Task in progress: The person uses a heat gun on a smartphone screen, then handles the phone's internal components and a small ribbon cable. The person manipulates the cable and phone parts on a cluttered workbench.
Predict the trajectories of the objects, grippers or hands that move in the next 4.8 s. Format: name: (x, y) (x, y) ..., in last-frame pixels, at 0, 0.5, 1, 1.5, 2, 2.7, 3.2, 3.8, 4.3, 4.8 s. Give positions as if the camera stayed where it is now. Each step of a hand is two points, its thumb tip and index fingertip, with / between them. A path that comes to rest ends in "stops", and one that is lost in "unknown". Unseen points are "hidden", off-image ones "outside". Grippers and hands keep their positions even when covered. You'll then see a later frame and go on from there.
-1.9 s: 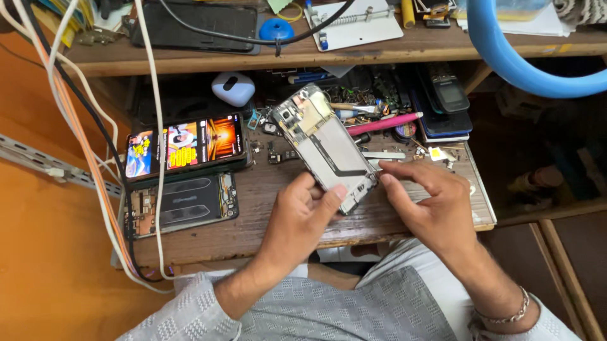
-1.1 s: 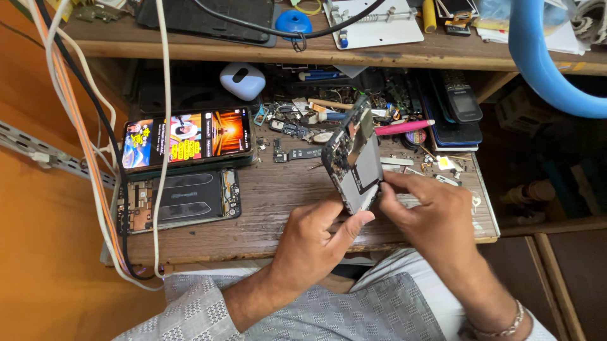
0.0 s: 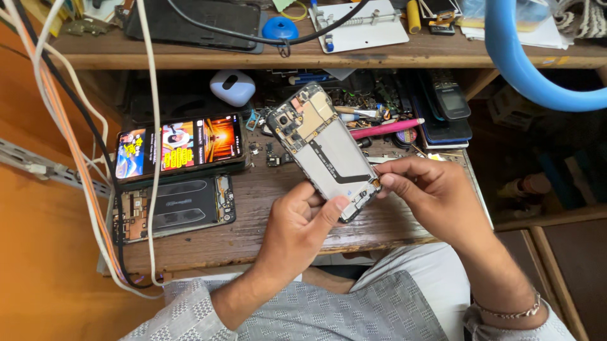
opened smartphone with black screen: (323, 152) (325, 151) (333, 156) (343, 178) (320, 198) (332, 205) (334, 211) (342, 214) (358, 199) (359, 187)
thin metal pry blade: (385, 171) (385, 171) (385, 171) (385, 171) (385, 171) (385, 171) (385, 171) (379, 174) (378, 185) (404, 165)
left hand: (341, 201)/(346, 192) (338, 199)/(342, 190) (347, 207)/(351, 196) (279, 179)/(319, 152) (293, 191)/(299, 160) (297, 199)/(308, 171) (305, 203)/(316, 176) (352, 206)/(361, 175) (384, 206)/(373, 174) (379, 201)/(367, 171)
right hand: (385, 179)/(376, 170) (393, 179)/(382, 168) (382, 190)/(376, 164) (396, 197)/(404, 192) (423, 182)/(433, 175) (395, 189)/(395, 174) (394, 190)/(397, 174) (388, 184)/(397, 169) (387, 194)/(390, 182) (412, 171)/(419, 162)

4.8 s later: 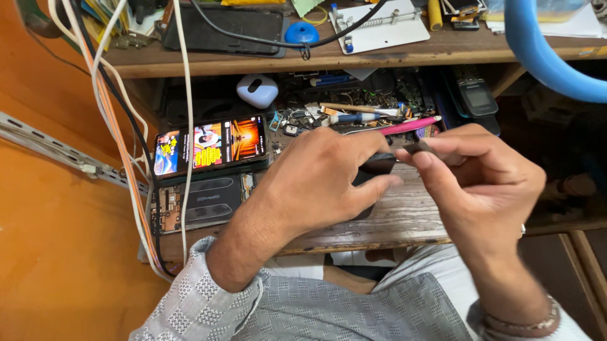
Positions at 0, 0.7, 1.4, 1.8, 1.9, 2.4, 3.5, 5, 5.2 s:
opened smartphone with black screen: (372, 170) (374, 166) (381, 168) (379, 175) (377, 174) (376, 170) (380, 178) stops
thin metal pry blade: (414, 149) (405, 156) (404, 161) (405, 166) (403, 165) (397, 162) (404, 168) (409, 172) (411, 170)
left hand: (390, 182)/(379, 156) (389, 176)/(374, 163) (390, 180)/(372, 169) (386, 184)/(367, 175) (385, 185)/(365, 175) (386, 184)/(364, 175) (388, 187)/(363, 181) (399, 186)/(374, 177) (398, 186)/(375, 175)
right hand: (422, 155)/(429, 145) (408, 162)/(417, 155) (412, 165)/(421, 156) (407, 172)/(417, 163) (407, 172)/(417, 165) (407, 171)/(417, 164) (410, 176)/(416, 161) (408, 179)/(423, 166) (405, 179)/(424, 172)

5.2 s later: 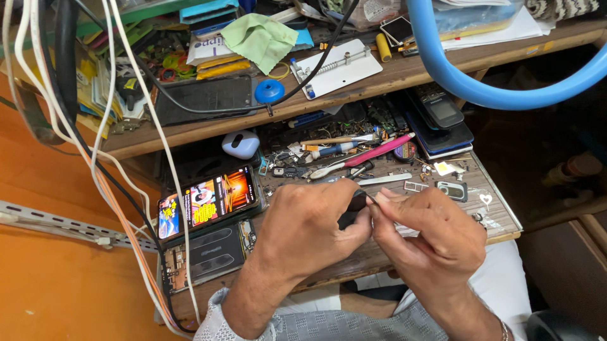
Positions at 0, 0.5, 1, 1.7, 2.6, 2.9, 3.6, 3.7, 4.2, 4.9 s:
opened smartphone with black screen: (354, 206) (356, 209) (363, 215) (369, 217) (370, 219) (368, 223) (358, 228) stops
thin metal pry blade: (373, 199) (376, 200) (382, 207) (384, 211) (385, 212) (382, 216) (372, 225) (372, 225) (372, 226) (383, 219)
left hand: (369, 213)/(347, 206) (375, 217)/(354, 209) (379, 224)/(364, 214) (384, 224)/(360, 216) (392, 223)/(368, 216) (394, 232)/(365, 219) (389, 238)/(361, 222) (390, 240)/(360, 224) (392, 237)/(362, 224) (380, 223)/(352, 229)
right hand: (374, 205)/(386, 198) (383, 207)/(385, 192) (393, 214)/(391, 197) (393, 218)/(393, 204) (392, 221)/(392, 204) (391, 224)/(391, 206) (384, 232)/(385, 215) (383, 233)/(386, 216) (381, 233)/(383, 216) (387, 228)/(390, 209)

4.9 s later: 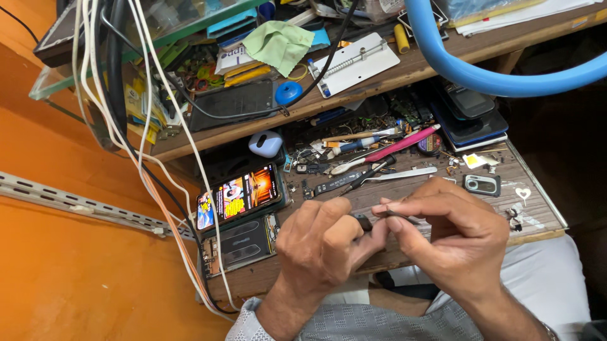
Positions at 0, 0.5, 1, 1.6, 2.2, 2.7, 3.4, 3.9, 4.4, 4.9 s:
opened smartphone with black screen: (363, 224) (359, 218) (354, 211) (355, 206) (362, 215) (365, 217) (361, 243) (362, 234) (362, 225) (363, 217)
thin metal pry blade: (387, 213) (374, 217) (368, 212) (374, 206) (376, 211) (377, 215) hidden hidden hidden hidden
left hand: (387, 217)/(350, 222) (392, 226)/(340, 220) (383, 219)/(337, 218) (381, 219)/(336, 220) (389, 223)/(346, 211) (386, 230)/(351, 209) (370, 226)/(352, 216) unknown
right hand: (392, 222)/(393, 204) (379, 223)/(386, 208) (375, 212)/(378, 201) (382, 208)/(381, 191) (385, 216)/(382, 198) (389, 217)/(383, 200) (390, 239)/(381, 229) (382, 209)/(385, 205) (389, 220)/(386, 207) (393, 217)/(393, 201)

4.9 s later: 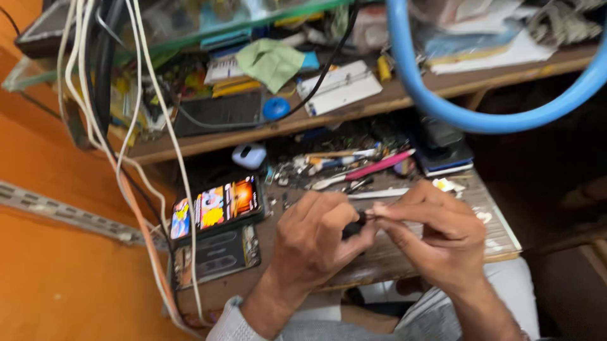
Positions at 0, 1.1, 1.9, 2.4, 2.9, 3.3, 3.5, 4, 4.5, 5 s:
thin metal pry blade: hidden (374, 229) (383, 225) (374, 235) (373, 237) (370, 239) (371, 240) stops
left hand: (369, 221)/(348, 215) (382, 233)/(354, 218) (374, 222)/(352, 221) (367, 228)/(354, 218) (358, 233)/(354, 219) stops
right hand: (385, 225)/(385, 209) (388, 235)/(388, 216) (387, 229)/(393, 211) (376, 241)/(389, 224) (376, 242)/(387, 226) (374, 248)/(385, 234) (375, 249)/(386, 239) (378, 246)/(390, 240) (373, 248)/(385, 241) (374, 249)/(387, 246)

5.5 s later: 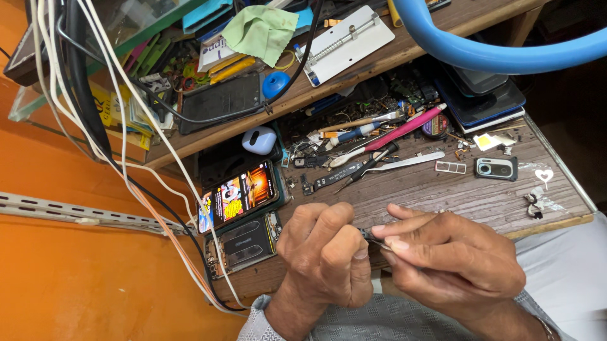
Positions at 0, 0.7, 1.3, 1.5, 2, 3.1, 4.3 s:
left hand: (366, 237)/(355, 229) (363, 235)/(352, 229) (364, 237)/(351, 230) (364, 238)/(351, 229) (362, 239)/(352, 231) (379, 231)/(351, 227) (376, 228)/(350, 223)
right hand: (386, 251)/(397, 242) (389, 248)/(402, 247) (385, 253)/(395, 247) (383, 253)/(392, 245) (382, 259)/(389, 247) (395, 242)/(407, 232) (385, 244)/(398, 239)

